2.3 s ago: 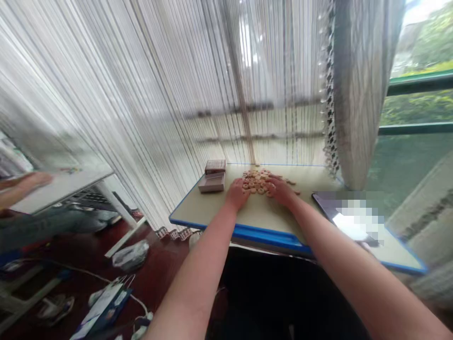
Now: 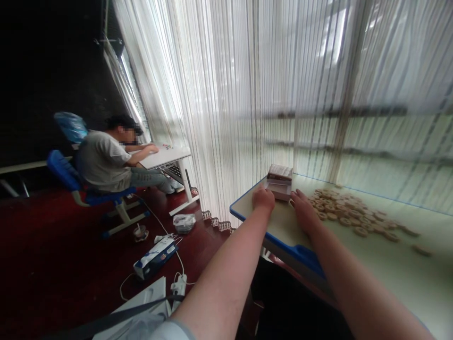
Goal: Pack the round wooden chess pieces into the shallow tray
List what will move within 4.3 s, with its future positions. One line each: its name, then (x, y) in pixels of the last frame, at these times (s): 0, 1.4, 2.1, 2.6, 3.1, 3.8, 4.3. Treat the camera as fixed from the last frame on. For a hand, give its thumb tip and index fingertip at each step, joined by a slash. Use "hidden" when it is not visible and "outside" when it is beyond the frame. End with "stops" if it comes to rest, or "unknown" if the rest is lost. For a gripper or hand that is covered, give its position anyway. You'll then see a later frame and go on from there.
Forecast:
shallow square cardboard tray: (279, 189) (389, 266) (393, 240) stops
left hand: (267, 187)/(265, 184) (314, 214)/(307, 210) (340, 205)/(342, 202) (330, 204)/(334, 205) (320, 203)/(321, 203) (322, 197)/(314, 198) (337, 201)/(336, 201)

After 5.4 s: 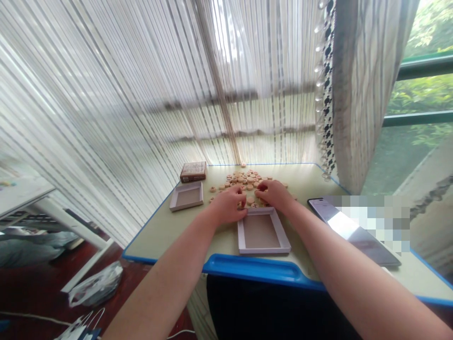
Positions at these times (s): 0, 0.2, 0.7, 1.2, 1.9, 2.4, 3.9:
round wooden chess piece: hidden hidden hidden hidden (256, 188) (247, 206) (241, 205)
left hand: (247, 210)/(244, 207) (246, 205)/(243, 204) (239, 206)/(240, 206) (239, 206)/(240, 207) (239, 199)/(239, 200) (234, 200)/(236, 200) (235, 198)/(241, 199)
right hand: (257, 191)/(258, 189) (256, 192)/(259, 191) (263, 192)/(261, 193) (261, 192)/(262, 192) (255, 189)/(255, 184) (248, 206)/(248, 205) (243, 206)/(241, 205)

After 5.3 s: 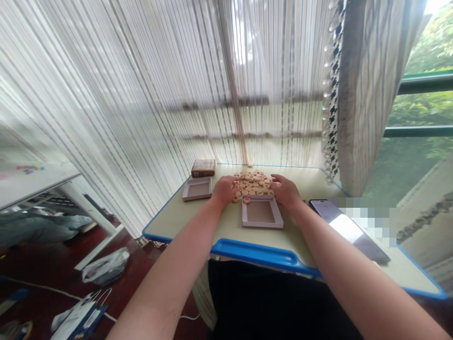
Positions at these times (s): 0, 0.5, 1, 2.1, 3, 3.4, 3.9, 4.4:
round wooden chess piece: hidden hidden hidden (257, 203) (253, 206) (249, 205) stops

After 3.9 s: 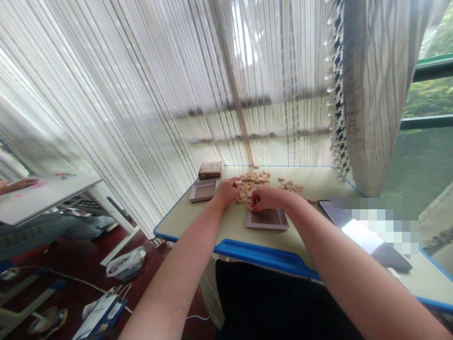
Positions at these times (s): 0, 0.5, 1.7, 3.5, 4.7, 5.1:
right hand: (254, 210)/(254, 205) (252, 200)/(250, 197) (253, 209)/(250, 206) unknown

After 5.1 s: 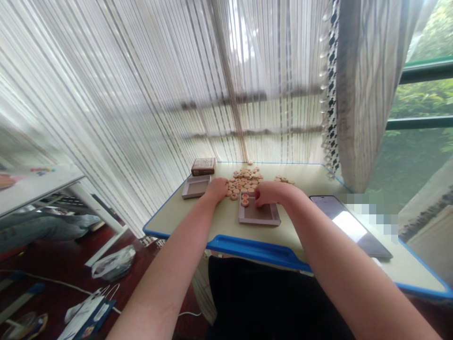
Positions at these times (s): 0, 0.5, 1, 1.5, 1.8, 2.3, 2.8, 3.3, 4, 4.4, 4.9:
left hand: (228, 184)/(230, 184) (231, 184)/(229, 183) (230, 184)/(231, 182) (231, 183)/(232, 182) (232, 183)/(234, 182) (230, 184)/(233, 182) (230, 184)/(233, 182) (230, 184)/(233, 183) (230, 195)/(234, 190) (234, 186)/(230, 190) (237, 190)/(241, 190)
right hand: (259, 206)/(258, 203) (254, 200)/(253, 197) (247, 196)/(247, 192) (247, 194)/(248, 191) (248, 192)/(248, 187) (247, 195)/(246, 193) (245, 198)/(246, 194) (245, 197)/(246, 194) (250, 184)/(251, 185) (260, 186)/(255, 188) (256, 187)/(251, 187)

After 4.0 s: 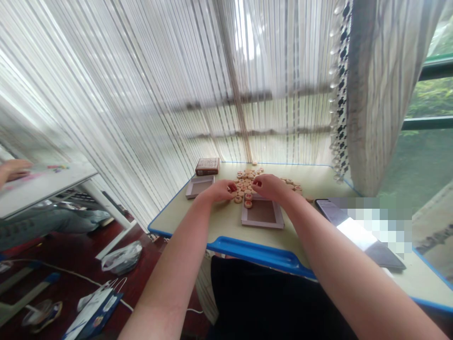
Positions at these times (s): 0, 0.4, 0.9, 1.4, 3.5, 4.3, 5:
left hand: (233, 196)/(237, 191) (237, 187)/(233, 190) (241, 191)/(245, 191) (241, 190)/(239, 189) (243, 184)/(243, 184) (237, 184)/(236, 184) (234, 183)/(239, 179)
right hand: (254, 185)/(255, 186) (265, 188)/(259, 189) (260, 188)/(255, 188) (258, 191)/(258, 189) (261, 184)/(261, 181) (261, 183)/(259, 182) (262, 188)/(262, 186)

